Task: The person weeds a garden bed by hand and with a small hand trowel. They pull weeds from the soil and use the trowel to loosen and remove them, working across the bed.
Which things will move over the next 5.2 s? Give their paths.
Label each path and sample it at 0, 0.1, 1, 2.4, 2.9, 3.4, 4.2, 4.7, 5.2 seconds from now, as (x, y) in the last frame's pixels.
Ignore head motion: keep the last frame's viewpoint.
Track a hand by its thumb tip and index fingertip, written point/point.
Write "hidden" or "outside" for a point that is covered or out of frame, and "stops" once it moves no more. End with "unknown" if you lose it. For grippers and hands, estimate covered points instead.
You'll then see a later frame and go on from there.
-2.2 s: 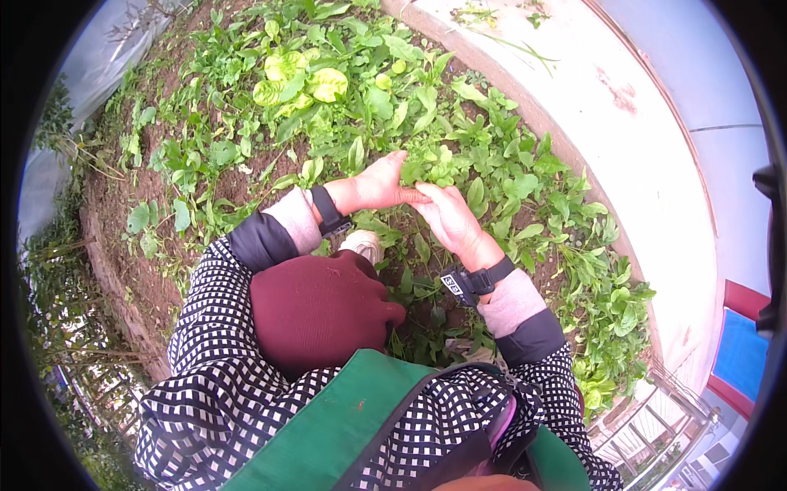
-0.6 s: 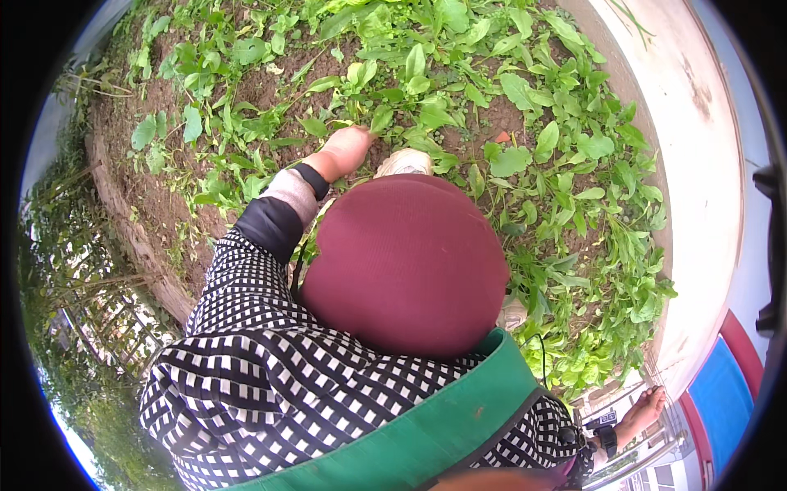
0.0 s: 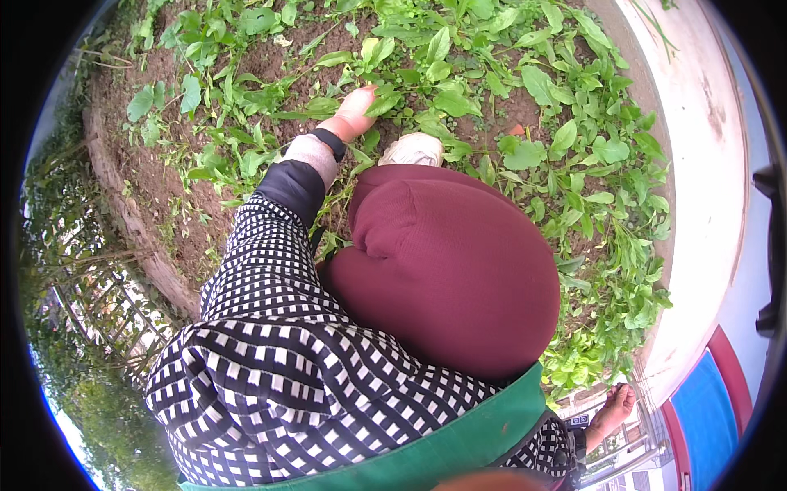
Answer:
small handful of green weeds: hidden hidden hidden hidden hidden (457, 77) (490, 83) (486, 84) (482, 85)
left hand: (386, 107)/(388, 97) (396, 111)/(394, 97) (395, 118)/(402, 105) (423, 107)/(427, 98) (435, 124)/(450, 118) (451, 94)/(451, 81) (485, 93)/(482, 87) (483, 120)/(490, 116) (472, 99)/(481, 90)
right hand: (626, 385)/(624, 385) (625, 384)/(623, 384) (617, 384)/(613, 384) (607, 386)/(606, 382) (607, 386)/(605, 382) (605, 385)/(603, 382) (604, 383)/(602, 380) (605, 379)/(603, 377) (608, 376)/(605, 374)

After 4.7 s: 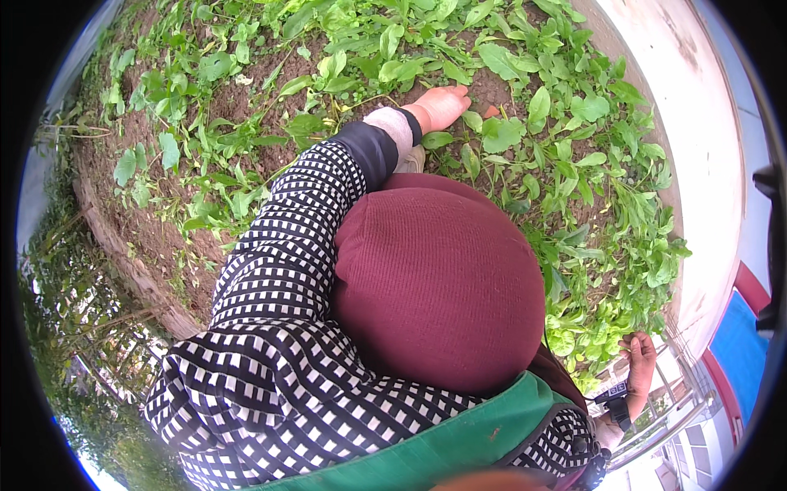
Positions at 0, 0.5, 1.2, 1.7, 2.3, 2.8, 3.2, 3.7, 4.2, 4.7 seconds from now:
left hand: (454, 110)/(460, 104) (438, 92)/(445, 81) (443, 97)/(451, 93) (419, 56)/(412, 42) (422, 109)/(442, 103) (415, 75)/(419, 65) (425, 99)/(441, 87) (444, 84)/(449, 69) (449, 131)/(468, 126) (462, 104)/(476, 93)
right hand: (634, 338)/(632, 337) (637, 334)/(634, 333) (637, 328)/(634, 327) stops

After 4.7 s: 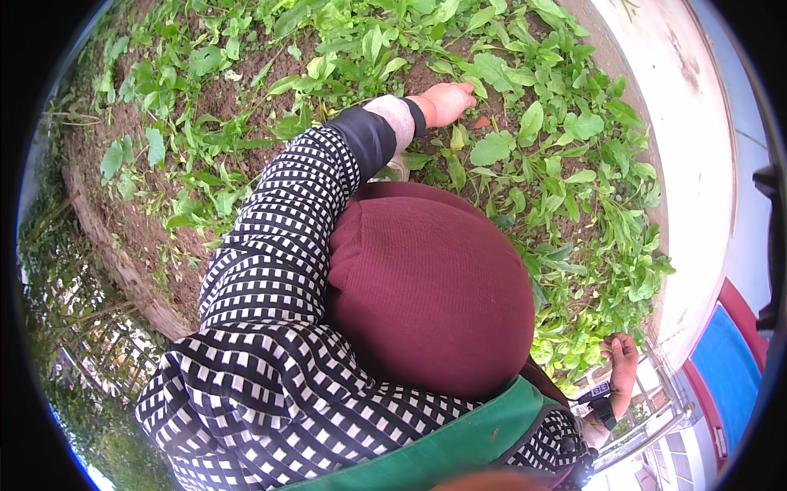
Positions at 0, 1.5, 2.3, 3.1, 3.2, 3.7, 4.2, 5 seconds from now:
left hand: (453, 111)/(468, 101) (405, 55)/(409, 51) (395, 80)/(397, 80) (427, 107)/(440, 100) (428, 108)/(438, 101) (435, 115)/(453, 107) (445, 107)/(457, 92) (475, 128)/(487, 126)

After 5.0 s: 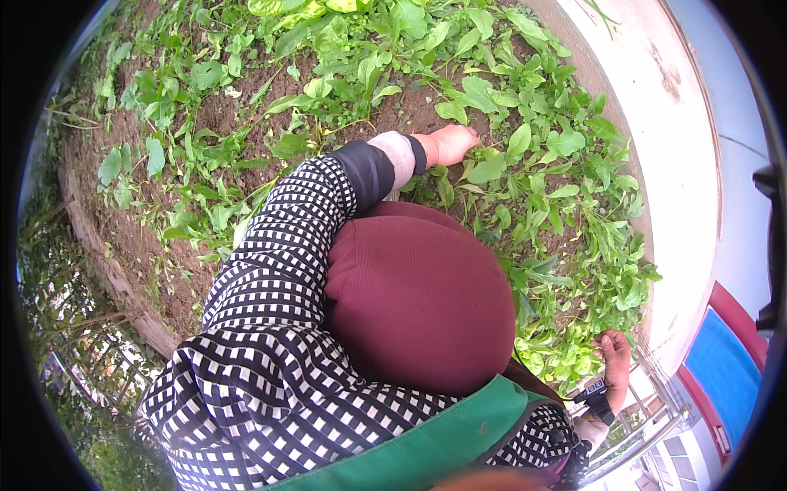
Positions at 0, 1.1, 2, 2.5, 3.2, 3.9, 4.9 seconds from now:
bunch of long-stemmed leafy weeds: hidden hidden hidden hidden (348, 114) (301, 56) (344, 91)
right hand: (605, 335)/(602, 335) (594, 313)/(592, 312) (597, 316)/(595, 316) stops

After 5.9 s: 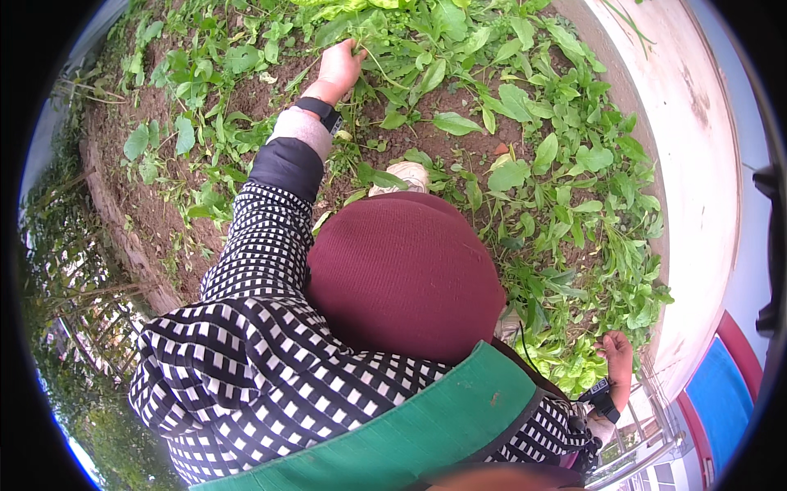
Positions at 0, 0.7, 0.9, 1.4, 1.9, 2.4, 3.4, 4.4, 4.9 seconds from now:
small metal hand trowel: hidden (487, 302) (487, 302) (487, 302) (487, 302) (481, 303) (470, 174) (447, 97) (451, 86)
bunch of long-stemmed leafy weeds: (365, 53) (326, 58) (322, 49) (314, 57) (327, 73) (361, 89) (395, 113) (401, 128) (403, 134)
left hand: (366, 53)/(356, 48) (356, 55)/(340, 53) (340, 47)/(330, 51) (336, 55)/(330, 46) (363, 67)/(357, 60) (382, 87)/(377, 75) (457, 126)/(456, 131) (407, 169)/(409, 162) (402, 148)/(409, 147)
right hand: (605, 336)/(604, 337) (554, 332)/(553, 337) (539, 316)/(541, 319) (574, 299)/(573, 297) (486, 304)/(484, 300) (478, 301)/(477, 293) (469, 176)/(467, 175) (468, 120)/(472, 112) (479, 116)/(480, 112)

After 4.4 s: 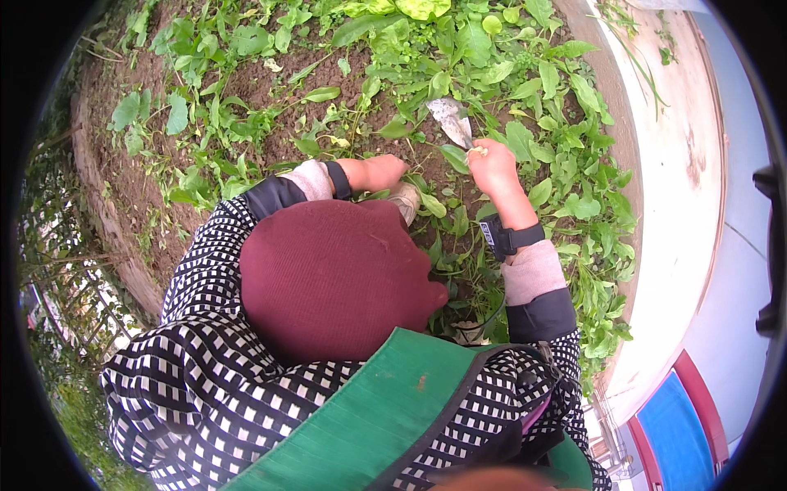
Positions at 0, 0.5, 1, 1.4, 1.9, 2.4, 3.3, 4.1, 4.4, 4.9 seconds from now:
small metal hand trowel: (457, 129) (463, 118) (468, 116) (464, 111) (458, 101) (455, 151) (492, 225) (495, 223) (498, 224) (498, 217)
bunch of long-stemmed leafy weeds: (403, 147) (402, 151) (351, 64) (386, 88) (390, 96) (445, 67) (421, 57) (443, 78) (426, 52) (426, 49)
left hand: (400, 185)/(402, 177) (400, 166)/(406, 164) (371, 76)/(373, 80) (397, 100)/(397, 100) (398, 104)/(397, 102) (443, 89)/(443, 77) (402, 51)/(401, 49) (421, 83)/(429, 76) (409, 46)/(412, 31) (407, 46)/(405, 47)
right hand: (471, 150)/(476, 141) (481, 147)/(483, 142) (477, 150)/(478, 142) (466, 149)/(472, 136) (451, 114)/(458, 109) (468, 185)/(473, 173) (492, 258)/(499, 246) (497, 252)/(505, 241) stops

